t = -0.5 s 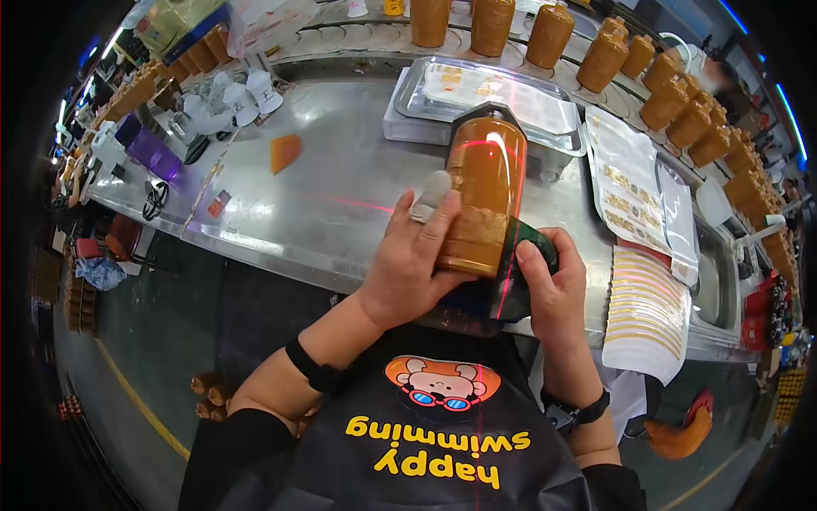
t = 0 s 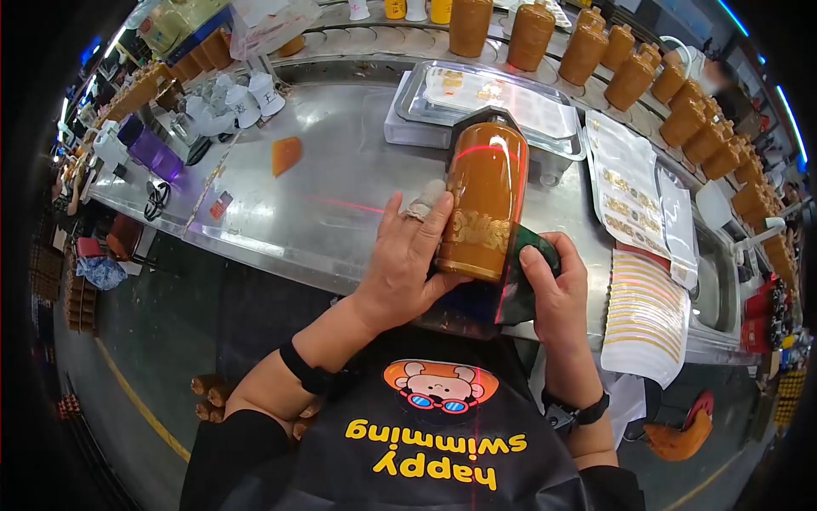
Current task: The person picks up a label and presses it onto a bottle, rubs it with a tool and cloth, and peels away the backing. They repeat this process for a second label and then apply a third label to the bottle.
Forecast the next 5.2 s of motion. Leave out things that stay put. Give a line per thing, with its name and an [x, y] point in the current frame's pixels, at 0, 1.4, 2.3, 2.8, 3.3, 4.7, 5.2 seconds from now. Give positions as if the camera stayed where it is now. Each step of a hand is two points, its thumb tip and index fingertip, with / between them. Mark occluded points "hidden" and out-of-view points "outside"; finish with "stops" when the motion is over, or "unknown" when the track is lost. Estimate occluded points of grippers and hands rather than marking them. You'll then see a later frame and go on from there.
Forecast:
left hand: [466, 279]/[451, 195] [476, 270]/[449, 185] [463, 263]/[449, 188] [484, 287]/[452, 189] [474, 267]/[441, 189] [490, 293]/[444, 190] [487, 290]/[447, 191]
right hand: [525, 248]/[527, 245] [515, 274]/[525, 261] [516, 267]/[526, 261] [516, 265]/[527, 258] [519, 266]/[530, 263] stops

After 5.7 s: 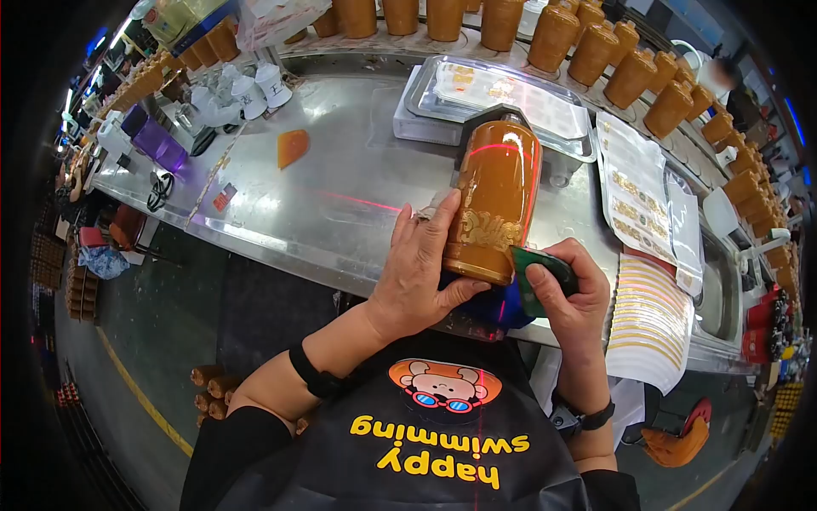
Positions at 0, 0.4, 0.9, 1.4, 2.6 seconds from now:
left hand: [487, 291]/[453, 192] [403, 243]/[425, 188] unknown

